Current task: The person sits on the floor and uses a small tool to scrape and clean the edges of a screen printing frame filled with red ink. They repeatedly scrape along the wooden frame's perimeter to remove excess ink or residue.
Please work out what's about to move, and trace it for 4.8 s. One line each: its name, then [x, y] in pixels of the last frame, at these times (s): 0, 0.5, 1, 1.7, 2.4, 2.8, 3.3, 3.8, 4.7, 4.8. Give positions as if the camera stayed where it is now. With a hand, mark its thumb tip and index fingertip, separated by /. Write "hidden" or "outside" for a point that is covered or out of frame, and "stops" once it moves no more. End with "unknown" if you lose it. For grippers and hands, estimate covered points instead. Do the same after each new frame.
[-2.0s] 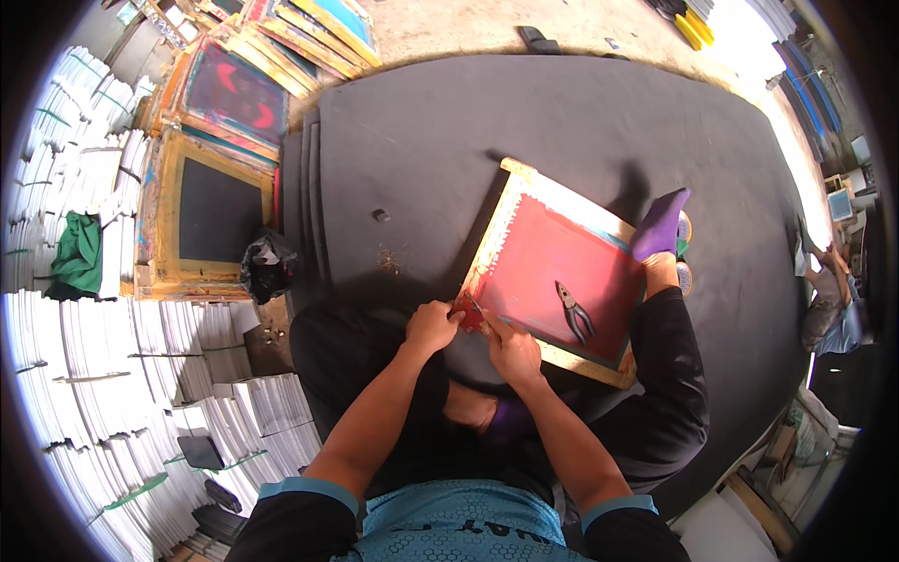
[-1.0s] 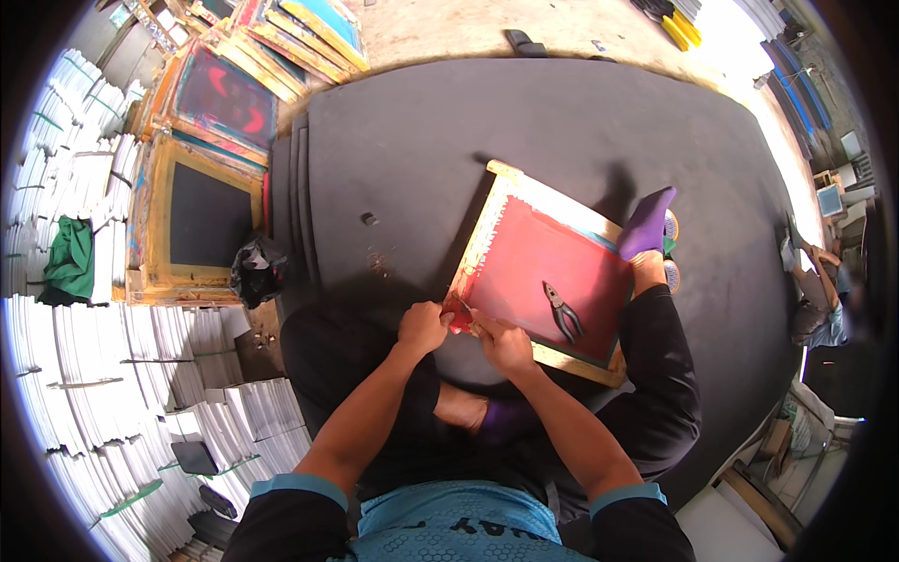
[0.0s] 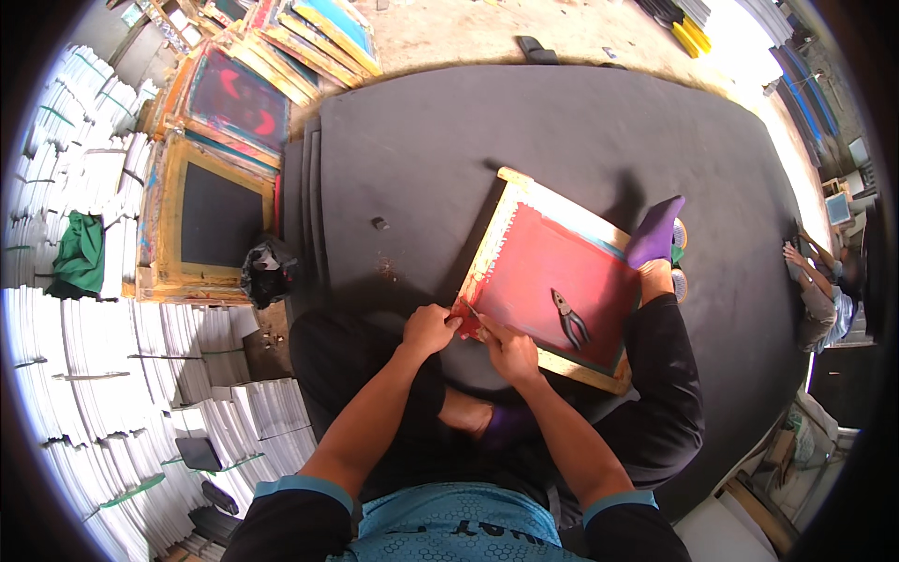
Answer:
left hand: [460, 321]/[453, 317] [460, 320]/[453, 317] [460, 320]/[456, 316] [458, 321]/[451, 314] [460, 320]/[452, 316] [459, 319]/[452, 315] [460, 321]/[453, 314] [459, 319]/[449, 312] [426, 279]/[419, 288] [416, 274]/[410, 284]
right hand: [489, 333]/[486, 318] [485, 324]/[485, 309] [500, 323]/[495, 308] [500, 313]/[489, 300] [498, 316]/[491, 302] [498, 315]/[490, 301] [502, 316]/[491, 302] [503, 315]/[493, 301] [497, 326]/[495, 307] [497, 325]/[495, 306]

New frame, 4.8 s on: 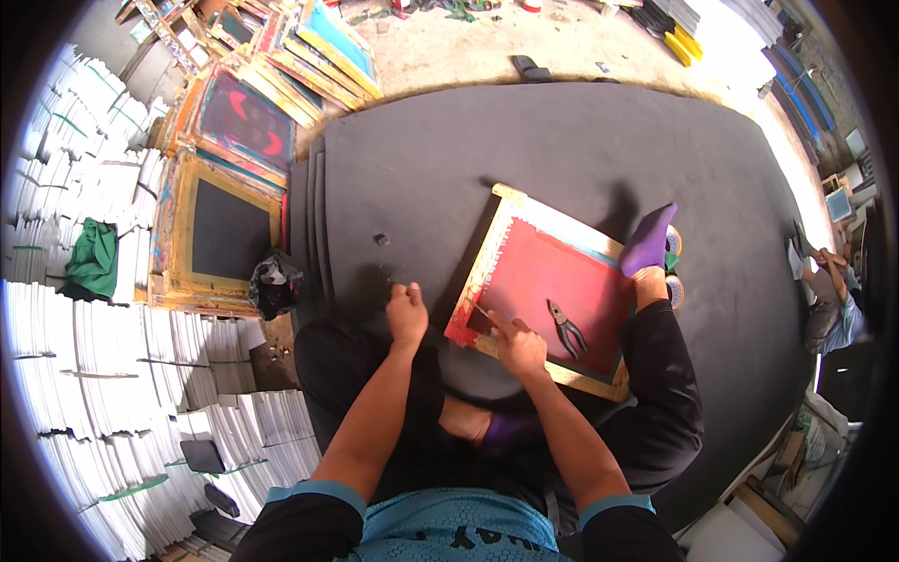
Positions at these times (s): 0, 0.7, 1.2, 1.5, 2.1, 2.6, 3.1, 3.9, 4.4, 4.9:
left hand: [416, 284]/[410, 293] [462, 315]/[454, 305] [468, 323]/[456, 306] [467, 325]/[456, 304] [465, 327]/[456, 310] [464, 328]/[456, 310] [460, 328]/[452, 307] [462, 329]/[454, 309] [463, 328]/[456, 309] [465, 320]/[456, 306]
right hand: [495, 332]/[492, 313] [492, 326]/[497, 320] [485, 326]/[486, 313] [486, 327]/[486, 315] [489, 326]/[486, 312] [492, 321]/[486, 308] [492, 320]/[483, 306] [493, 316]/[484, 304] [491, 315]/[482, 299] [494, 312]/[486, 296]

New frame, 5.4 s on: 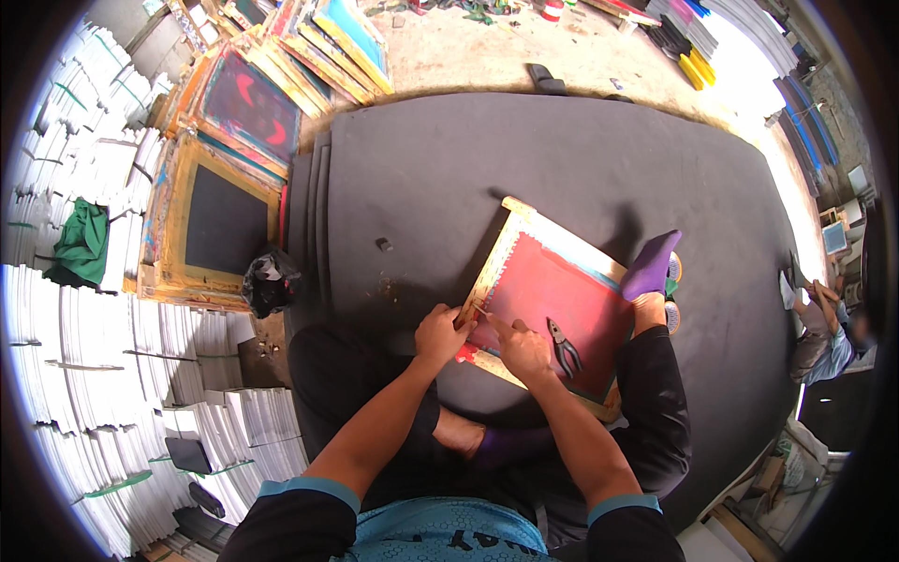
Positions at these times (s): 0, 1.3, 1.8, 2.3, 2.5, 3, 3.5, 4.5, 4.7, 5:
small thin screwdriver-like tool: [489, 316] [456, 306] [484, 315] [486, 313] [487, 313] [488, 310] [487, 309] [489, 313] [485, 316] [500, 308]
left hand: [475, 325]/[461, 311] [468, 329]/[458, 316] [473, 324]/[465, 310] [473, 325]/[464, 308] [472, 324]/[462, 309] [473, 325]/[464, 310] [474, 324]/[465, 310] [465, 302]/[461, 296] [460, 298]/[458, 294] [471, 303]/[463, 296]
right hand: [501, 337]/[493, 317] [472, 328]/[466, 309] [497, 337]/[492, 318] [493, 327]/[487, 313] [502, 331]/[495, 316] [505, 325]/[496, 312] [504, 323]/[495, 310] [505, 330]/[499, 316] [500, 331]/[494, 316] [511, 327]/[508, 313]

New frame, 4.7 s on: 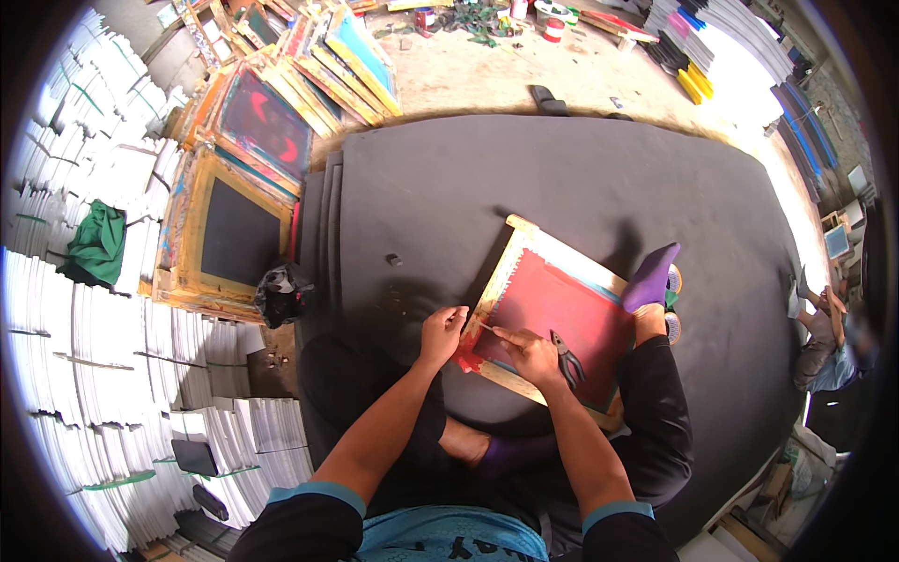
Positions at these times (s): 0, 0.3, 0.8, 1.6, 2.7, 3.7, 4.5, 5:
small thin screwdriver-like tool: [490, 329] [505, 321] [500, 323] [493, 321] [493, 329] [486, 316] [498, 309] [501, 315]
left hand: [466, 313]/[464, 309] [477, 317]/[469, 310] [472, 313]/[467, 314] [454, 306]/[449, 303] [481, 333]/[469, 318] stops

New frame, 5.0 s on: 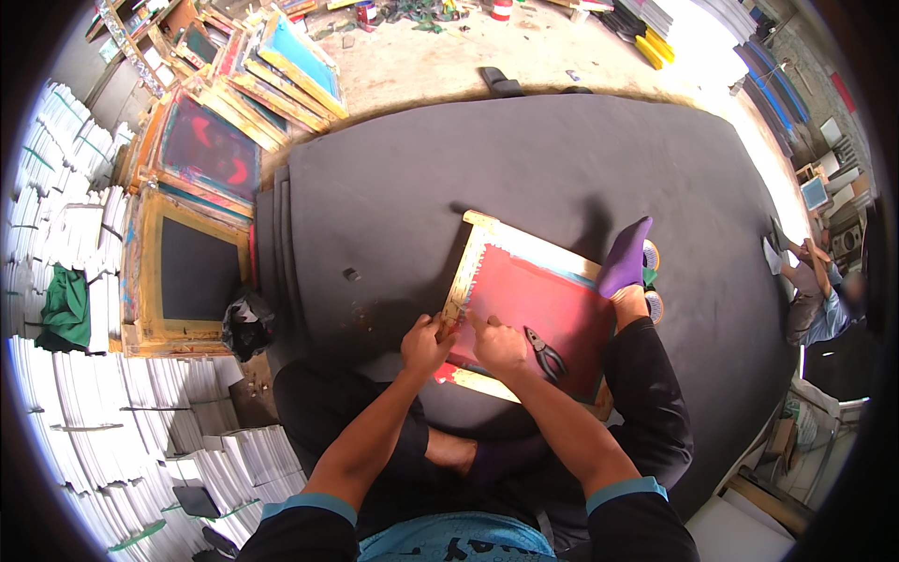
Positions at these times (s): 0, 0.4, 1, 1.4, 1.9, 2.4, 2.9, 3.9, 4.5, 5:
small thin screwdriver-like tool: [472, 316] [465, 309] [467, 305] stops
right hand: [481, 333]/[471, 312] [482, 328]/[474, 312] [483, 322]/[474, 309] [484, 319]/[475, 308] [480, 312]/[470, 301] [481, 309]/[471, 299] [485, 316]/[478, 302] [480, 316]/[474, 301] [482, 309]/[475, 298] [480, 299]/[470, 294]

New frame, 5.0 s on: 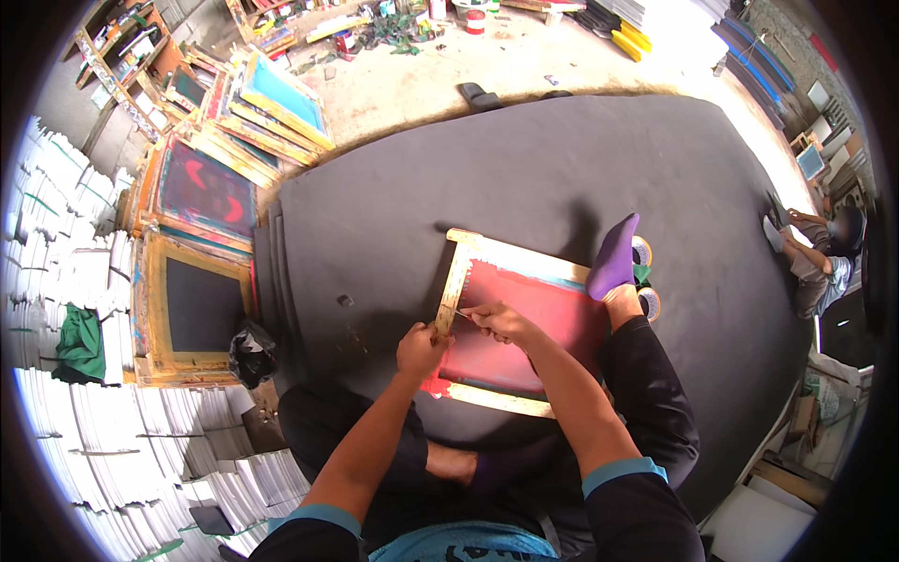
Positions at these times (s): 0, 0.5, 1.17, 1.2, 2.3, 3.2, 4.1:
small thin screwdriver-like tool: [466, 316] [469, 305] [467, 312] [467, 312] [463, 302] [467, 304] [472, 295]
right hand: [474, 313]/[464, 309] [482, 320]/[476, 307] [483, 329]/[471, 311] [483, 329]/[471, 311] [479, 314]/[470, 303] stops

